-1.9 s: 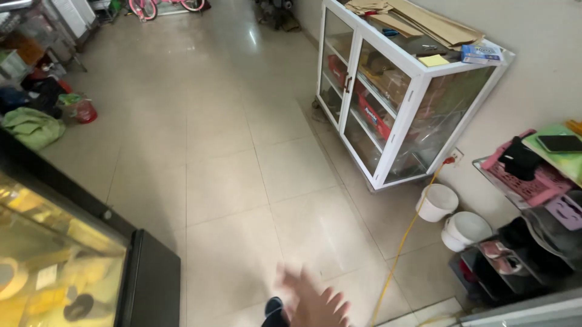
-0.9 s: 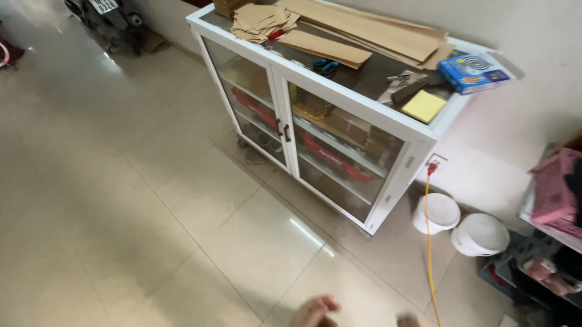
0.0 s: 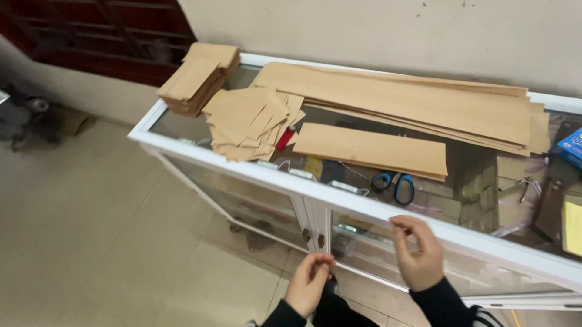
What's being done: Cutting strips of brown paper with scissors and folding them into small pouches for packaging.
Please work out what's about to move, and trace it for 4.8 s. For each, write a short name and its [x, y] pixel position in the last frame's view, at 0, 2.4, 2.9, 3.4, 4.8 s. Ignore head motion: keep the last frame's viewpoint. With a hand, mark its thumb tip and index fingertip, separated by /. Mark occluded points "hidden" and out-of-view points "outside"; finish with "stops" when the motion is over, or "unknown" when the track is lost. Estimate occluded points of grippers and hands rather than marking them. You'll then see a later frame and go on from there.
black and blue scissors: [394, 183] hidden hidden [306, 202] [307, 138]
long brown paper strip: [371, 150] [371, 150] [371, 150] [349, 126] [289, 74]

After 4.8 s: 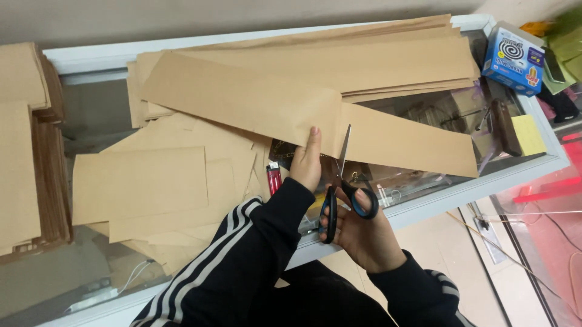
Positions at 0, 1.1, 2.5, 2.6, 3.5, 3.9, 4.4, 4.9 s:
left hand: [315, 127]/[308, 161] [311, 131]/[331, 147] [315, 131]/[325, 155] [314, 132]/[326, 156] [314, 130]/[321, 134] [308, 129]/[313, 135] [309, 130]/[321, 132] [312, 130]/[323, 134]
right hand: [356, 192]/[326, 190] [357, 194]/[332, 190] [357, 196]/[333, 191] [359, 196]/[333, 191] [353, 198]/[335, 194] [350, 200]/[337, 198] [350, 204]/[346, 210] [347, 206]/[343, 205]

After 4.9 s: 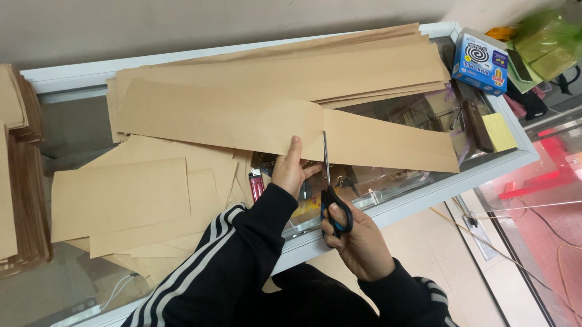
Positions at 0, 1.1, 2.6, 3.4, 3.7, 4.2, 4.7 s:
black and blue scissors: [329, 191] [330, 177] [375, 172] [506, 118] [449, 109] [557, 47] [418, 150]
long brown paper strip: [238, 118] [235, 109] [213, 116] [250, 89] stops
shorter brown paper strip: hidden [394, 147] [391, 144] [540, 166] [545, 160] outside [408, 165]
left hand: [295, 136]/[307, 140] [314, 142]/[319, 132] [311, 144]/[312, 134] [407, 157]/[396, 146] [410, 159]/[402, 142] [424, 63]/[419, 73] [369, 142]/[359, 148]
right hand: [332, 208]/[329, 208] [333, 182]/[324, 187] [386, 194]/[367, 176] [470, 149]/[490, 115] [437, 151]/[445, 107] [520, 67]/[534, 41] [404, 168]/[405, 152]

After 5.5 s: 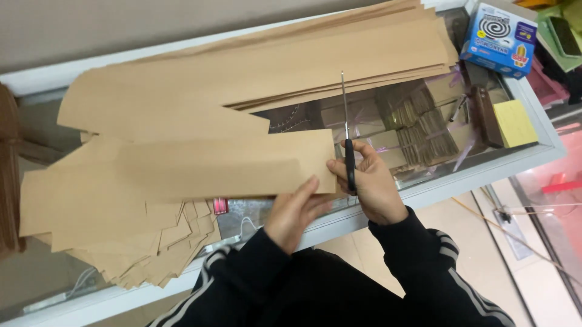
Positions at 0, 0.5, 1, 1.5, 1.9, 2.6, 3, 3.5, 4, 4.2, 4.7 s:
black and blue scissors: [348, 145] [347, 187] [351, 183] [331, 202] [330, 192] [327, 189] [326, 186] [327, 185] [327, 186] [327, 186] [334, 183]
shorter brown paper strip: [232, 166] [217, 140] [219, 122] [222, 132] [224, 134] [220, 137] [222, 136] [223, 134] [222, 134] [223, 134] [231, 145]
left hand: [319, 176]/[319, 174] [302, 151]/[297, 139] [302, 128]/[292, 113] [301, 141]/[293, 129] [301, 141]/[292, 125] [294, 143]/[282, 126] [294, 142]/[281, 127] [295, 143]/[283, 127] [295, 144]/[283, 127] [296, 142]/[283, 125] [307, 154]/[299, 138]
right hand: [329, 163]/[342, 145] [356, 213]/[338, 193] [355, 214]/[338, 186] [318, 242]/[333, 195] [315, 230]/[333, 185] [315, 228]/[331, 184] [315, 226]/[329, 184] [317, 225]/[331, 186] [317, 224]/[329, 186] [316, 224]/[329, 186] [322, 222]/[337, 185]

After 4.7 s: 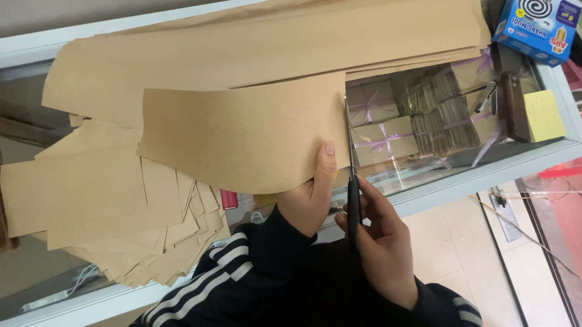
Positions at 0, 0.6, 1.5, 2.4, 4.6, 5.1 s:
black and blue scissors: [353, 177] [357, 176] [360, 176] [362, 177] [398, 137] [398, 137]
shorter brown paper strip: [246, 136] [252, 142] [252, 147] [254, 153] hidden hidden
left hand: [332, 150]/[321, 130] [336, 159]/[328, 139] [339, 167]/[331, 149] [344, 173]/[334, 154] unknown
right hand: [339, 219]/[356, 179] [342, 217]/[360, 176] [347, 216]/[363, 176] [349, 216]/[366, 178] [477, 248]/[466, 254] [476, 207]/[465, 200]

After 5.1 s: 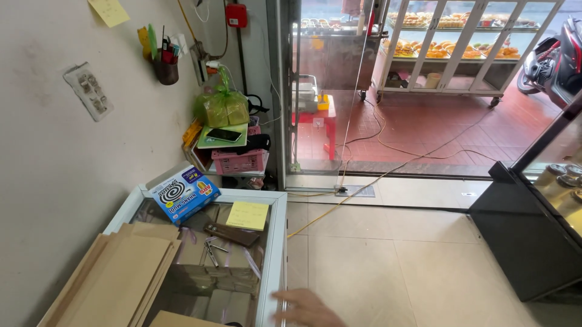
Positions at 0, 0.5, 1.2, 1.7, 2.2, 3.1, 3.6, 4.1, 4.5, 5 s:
right hand: [285, 314]/[283, 311] outside outside outside outside outside outside outside outside outside

